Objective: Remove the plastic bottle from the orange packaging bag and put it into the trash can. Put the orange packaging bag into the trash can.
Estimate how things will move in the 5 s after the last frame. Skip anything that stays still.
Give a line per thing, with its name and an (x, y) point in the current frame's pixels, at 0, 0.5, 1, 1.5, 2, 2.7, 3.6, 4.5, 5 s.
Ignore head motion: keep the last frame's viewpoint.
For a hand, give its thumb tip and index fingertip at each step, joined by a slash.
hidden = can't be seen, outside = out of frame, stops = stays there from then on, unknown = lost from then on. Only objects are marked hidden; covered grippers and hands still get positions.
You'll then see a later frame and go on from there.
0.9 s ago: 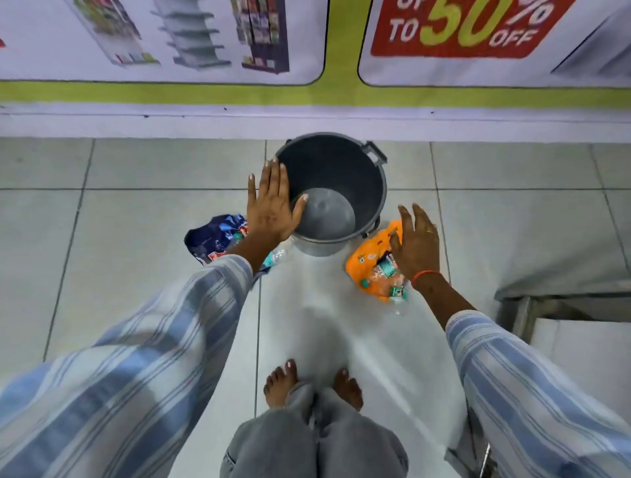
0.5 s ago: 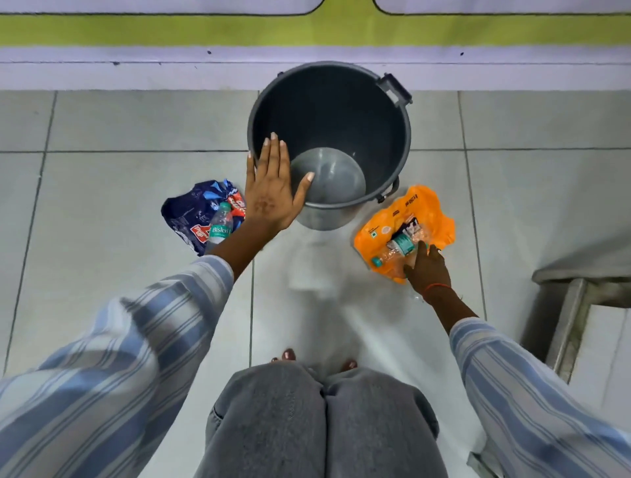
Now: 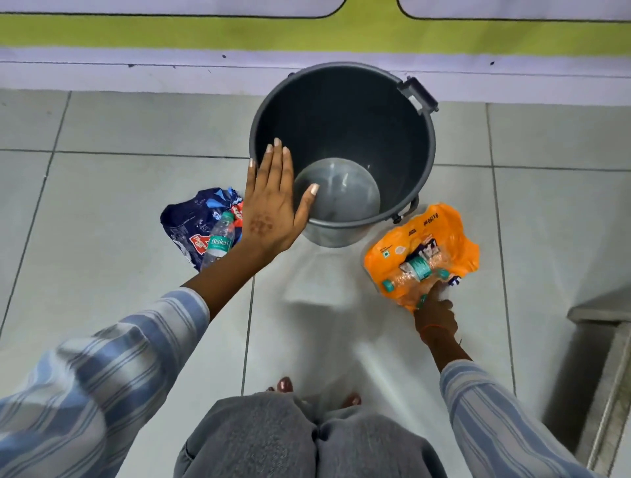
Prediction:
clear plastic bottle with teal label: (430, 285) (458, 179) (321, 190) stops
clear plastic bottle with teal label: (415, 269) (415, 269) (415, 269) (423, 260) (501, 148) (366, 145) (366, 145) hidden hidden
orange Fanta packaging bag: (421, 251) (421, 251) (421, 251) (421, 251) (421, 251) (421, 251) (440, 225) (369, 130) (328, 137)
left hand: (310, 185)/(282, 148) (315, 184)/(284, 153) (313, 183)/(284, 151) (316, 183)/(280, 148) (321, 180)/(281, 152) (318, 178)/(282, 150) (319, 178)/(282, 151) (280, 184)/(254, 154) (287, 185)/(260, 152)
right hand: (420, 304)/(442, 280) (440, 198)/(505, 150) (455, 187)/(501, 178) (407, 263)/(436, 268) (467, 169)/(531, 153) (428, 236)/(448, 214) (422, 301)/(411, 267) (335, 209)/(321, 172) (355, 166)/(360, 138)

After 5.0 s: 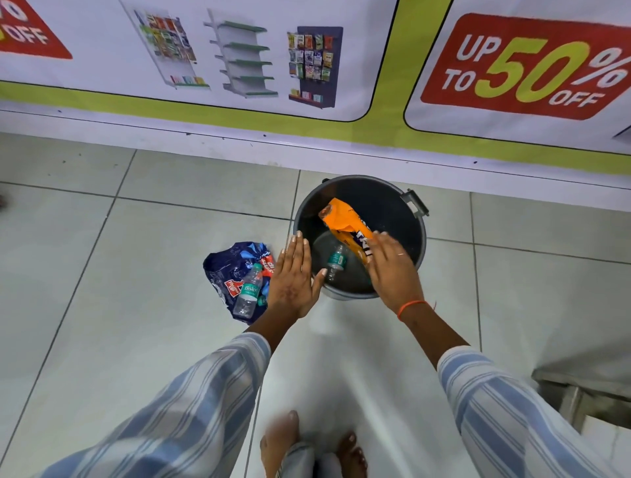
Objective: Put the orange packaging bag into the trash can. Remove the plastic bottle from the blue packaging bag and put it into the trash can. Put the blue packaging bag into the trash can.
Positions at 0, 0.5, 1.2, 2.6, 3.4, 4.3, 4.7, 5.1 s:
clear plastic bottle with teal label: (248, 292) (248, 273) (248, 241) (338, 261) (338, 261) (338, 261) (338, 261) hidden
clear plastic bottle with teal label: hidden (285, 294) (285, 294) (287, 292) hidden (337, 279) (337, 279) hidden
blue Thums Up packaging bag: (237, 277) (237, 277) (237, 277) (237, 277) (237, 277) (249, 279) (225, 192) (351, 226)
left hand: (323, 269)/(303, 239) (275, 288)/(252, 268) (263, 256)/(233, 241) (280, 302)/(275, 279) (333, 238)/(306, 239) (247, 293)/(234, 289) (237, 227)/(215, 207) (337, 247)/(318, 225)
right hand: (370, 258)/(374, 238) (371, 259)/(389, 238) (370, 257)/(390, 240) (381, 259)/(405, 237) (384, 260)/(406, 245) (384, 260)/(406, 238) (382, 258)/(406, 244) (394, 254)/(410, 236)

